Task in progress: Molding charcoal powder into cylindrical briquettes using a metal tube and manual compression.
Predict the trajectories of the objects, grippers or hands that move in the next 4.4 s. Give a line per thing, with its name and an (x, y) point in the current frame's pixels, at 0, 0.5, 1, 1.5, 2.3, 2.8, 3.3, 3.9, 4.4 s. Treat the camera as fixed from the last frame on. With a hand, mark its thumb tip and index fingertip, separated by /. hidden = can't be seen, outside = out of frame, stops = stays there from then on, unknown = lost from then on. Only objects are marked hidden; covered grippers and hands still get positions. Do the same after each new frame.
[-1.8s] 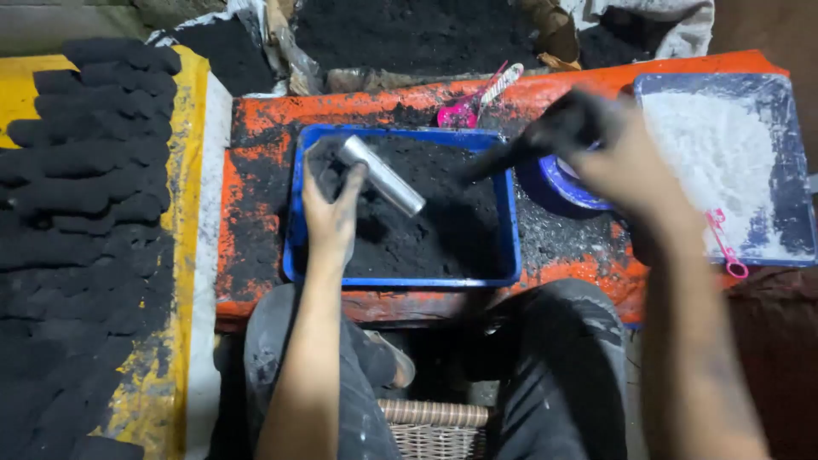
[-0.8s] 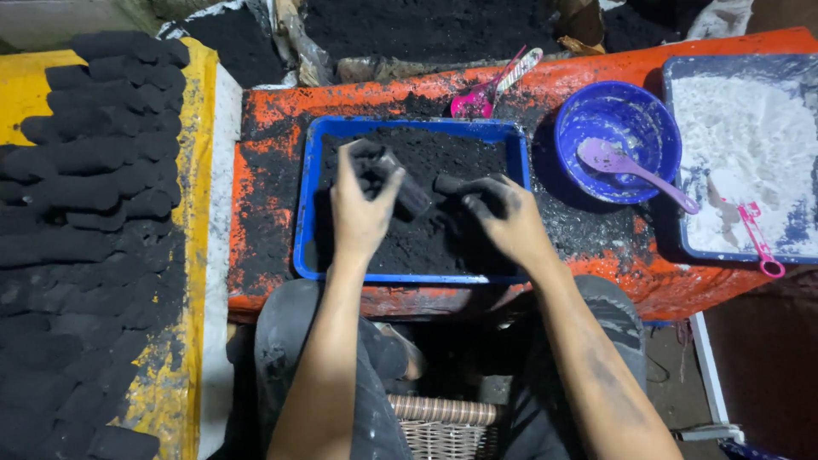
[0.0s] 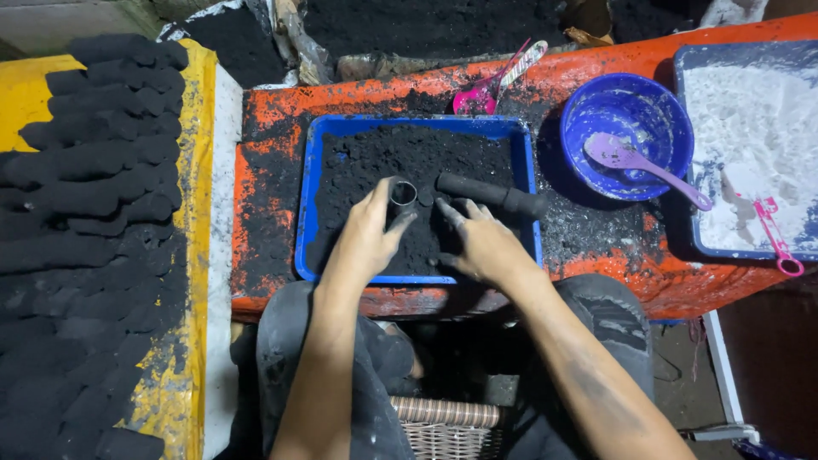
metal tube mold: (400, 202) (394, 214) (407, 200) (426, 200) (416, 199) (389, 196) (397, 196) (419, 198) (399, 193)
left hand: (414, 220)/(403, 181) (408, 228)/(393, 195) (425, 209)/(400, 180) (441, 211)/(422, 178) (418, 221)/(401, 184) (405, 206)/(376, 183) (413, 208)/(385, 182) (428, 213)/(407, 183) (414, 206)/(392, 185)
right hand: (444, 263)/(441, 207) (454, 260)/(440, 215) (461, 246)/(442, 210) (450, 152)/(455, 165) (422, 127)/(385, 156) (414, 255)/(449, 200) (439, 210)/(446, 198) (466, 122)/(445, 146) (425, 162)/(429, 156)

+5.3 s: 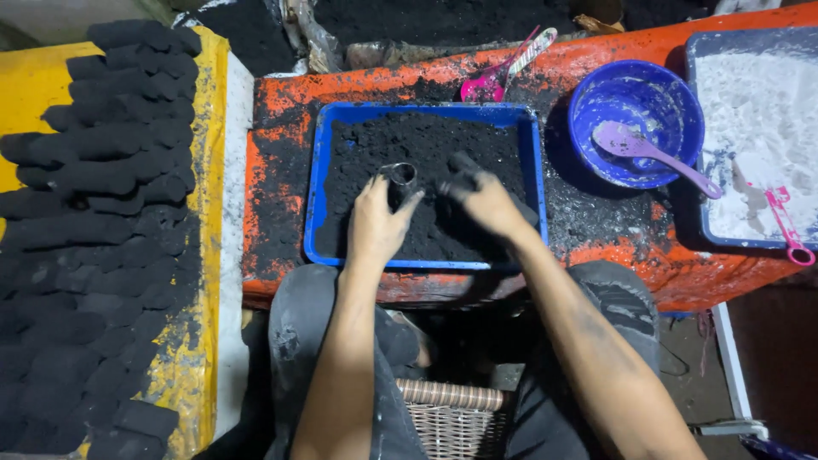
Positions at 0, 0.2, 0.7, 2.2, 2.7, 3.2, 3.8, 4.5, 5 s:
left hand: (419, 194)/(402, 177) (419, 198)/(400, 175) (420, 197)/(399, 169) (421, 202)/(400, 176) (412, 206)/(398, 176) (397, 218)/(399, 205) (412, 197)/(391, 181) stops
right hand: (448, 185)/(450, 170) (447, 135)/(454, 137) (419, 120)/(409, 121) (444, 110)/(434, 132) (419, 149)/(415, 148) (405, 202)/(423, 196) (458, 206)/(455, 186) (461, 174)/(461, 160) (464, 242)/(426, 198)

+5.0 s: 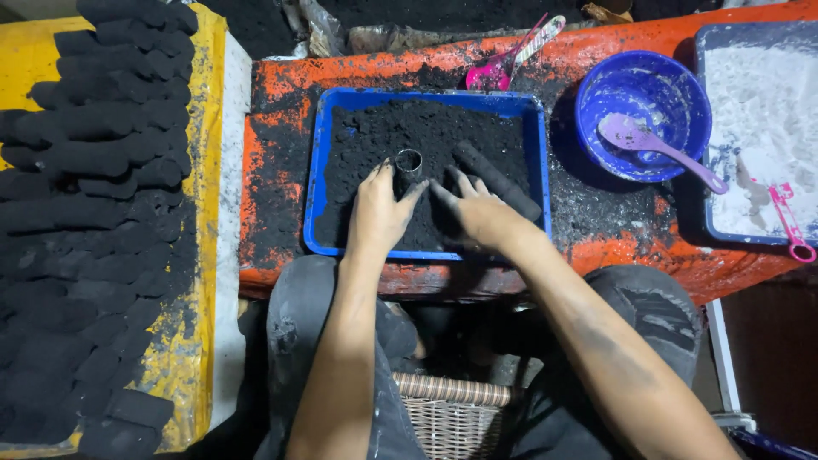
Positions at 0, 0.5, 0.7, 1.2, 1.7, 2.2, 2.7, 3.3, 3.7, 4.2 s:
metal tube mold: (408, 169) (412, 172) (407, 176) (417, 173) (415, 176) (424, 176) (416, 192) (411, 198) (398, 195) (401, 191)
black plunger rod: (497, 180) hidden hidden hidden (490, 174) (497, 158) (417, 179) (366, 198) (362, 184) (363, 178)
left hand: (423, 185)/(400, 170) (423, 192)/(415, 167) (416, 198)/(412, 182) (421, 200)/(386, 143) (429, 196)/(417, 167) (437, 189)/(413, 160) (435, 200)/(418, 168) (428, 203)/(407, 178) (416, 196)/(403, 184) (417, 194)/(402, 178)
right hand: (468, 232)/(430, 187) (453, 171)/(454, 139) (444, 172)/(444, 136) (450, 207)/(417, 166) (505, 205)/(503, 157) (510, 170)/(523, 135) (491, 169)/(496, 139) (425, 176)/(424, 167) (414, 166)/(414, 155) (402, 165)/(405, 149)

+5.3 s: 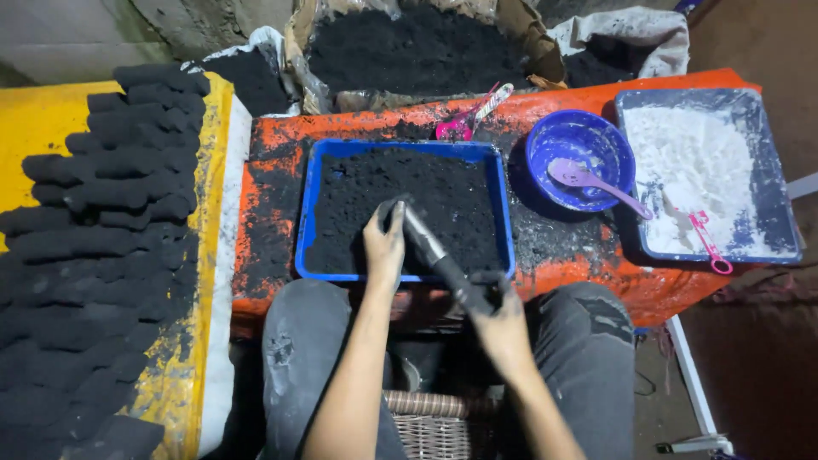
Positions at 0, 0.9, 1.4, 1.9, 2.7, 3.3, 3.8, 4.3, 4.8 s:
metal tube mold: (419, 234) (414, 239) (416, 242) (414, 242) (443, 216) (490, 169) (477, 177) stops
black plunger rod: (463, 286) (438, 296) (440, 296) (441, 293) (469, 264) (511, 209) (501, 216) stops
cylindrical charcoal briquette: hidden (399, 204) (398, 199) (396, 198) (398, 209) (434, 212) (433, 211) (413, 192) (397, 200)
left hand: (399, 202)/(396, 200) (427, 216)/(424, 225) (429, 216)/(429, 226) (429, 216)/(428, 226) (413, 197)/(412, 198) (430, 235)/(441, 195) (445, 232)/(439, 197) (428, 193)/(419, 182) (415, 189)/(400, 211)
right hand: (462, 293)/(477, 278) (430, 300)/(451, 291) (428, 290)/(458, 281) (430, 280)/(456, 277) (465, 262)/(471, 246) (508, 198)/(503, 205) (495, 203)/(495, 214) (495, 201)/(496, 210) (490, 205)/(491, 215)

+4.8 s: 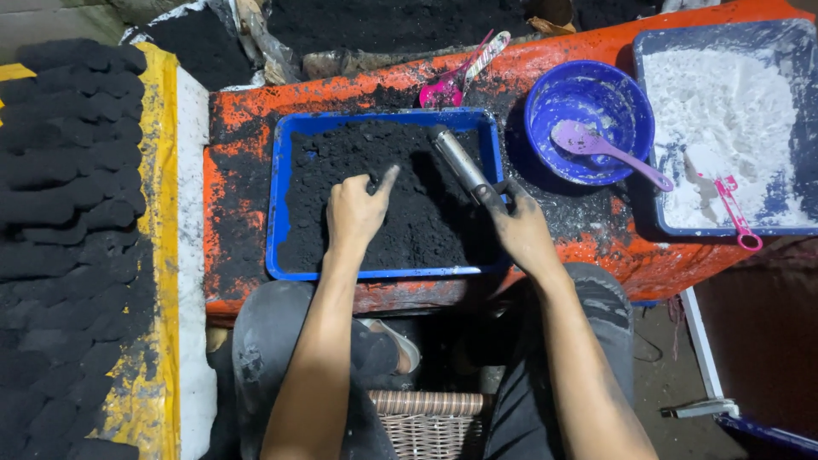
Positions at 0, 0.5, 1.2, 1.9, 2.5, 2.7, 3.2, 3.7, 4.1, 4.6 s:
metal tube mold: (460, 161) (455, 168) (450, 172) (444, 175) (339, 189) (344, 191) (383, 184) (409, 183) (394, 174) (358, 176)
black plunger rod: (492, 203) (487, 206) (482, 209) (479, 210) (397, 232) (406, 225) (464, 194) (493, 208) (481, 200) (428, 208)
cylindrical charcoal briquette: (373, 189) (366, 183) (357, 180) hidden hidden hidden hidden hidden hidden hidden
left hand: (392, 176)/(378, 200) (383, 171)/(379, 185) (372, 181)/(376, 182) (372, 175)/(373, 172) (342, 144)/(327, 152) (314, 139)/(307, 156) (349, 144)/(339, 168) (374, 158)/(391, 162) (366, 132)/(339, 155) (320, 146)/(338, 161)
right hand: (480, 194)/(482, 204) (472, 200)/(479, 207) (466, 206)/(476, 207) (468, 211)/(476, 207) (404, 238)/(417, 216) (426, 241)/(432, 211) (490, 199)/(531, 173) (543, 201)/(582, 181) (516, 211)/(569, 187) (476, 230)/(499, 209)

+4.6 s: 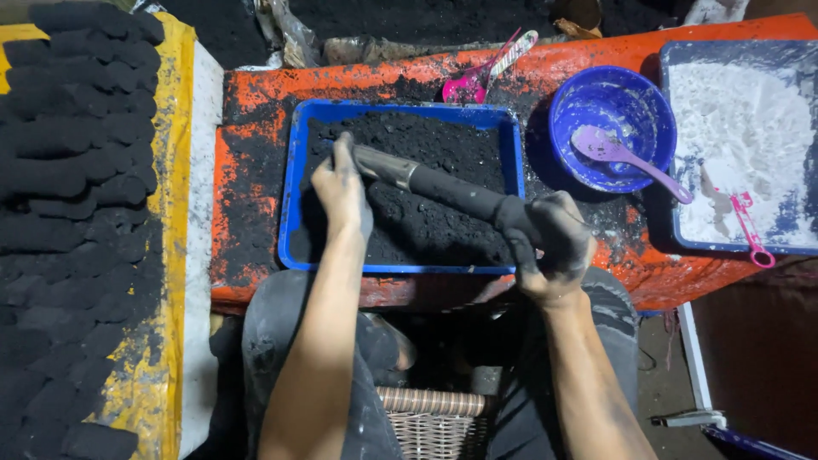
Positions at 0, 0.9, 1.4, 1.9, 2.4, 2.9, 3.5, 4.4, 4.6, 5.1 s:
metal tube mold: (382, 166) (353, 159) (353, 216) (350, 210) (368, 207) (315, 197) stops
black plunger rod: (481, 204) (535, 180) (492, 150) stops
left hand: (343, 133)/(360, 150) (310, 126)/(325, 147) (344, 149)/(337, 164) (346, 139)/(345, 157) (358, 168)/(341, 144) (382, 204)/(379, 174) (397, 187)/(392, 172) (399, 172)/(383, 124) (404, 170)/(394, 126) (394, 165)/(381, 139)
right hand: (509, 230)/(534, 209) (569, 175)/(580, 178) (401, 202)/(386, 157) (432, 175)/(435, 163) (413, 229)/(416, 146) (431, 192)/(427, 160) (425, 169)/(429, 132) (438, 197)/(430, 175) (444, 210)/(425, 173) (431, 173)/(430, 149)

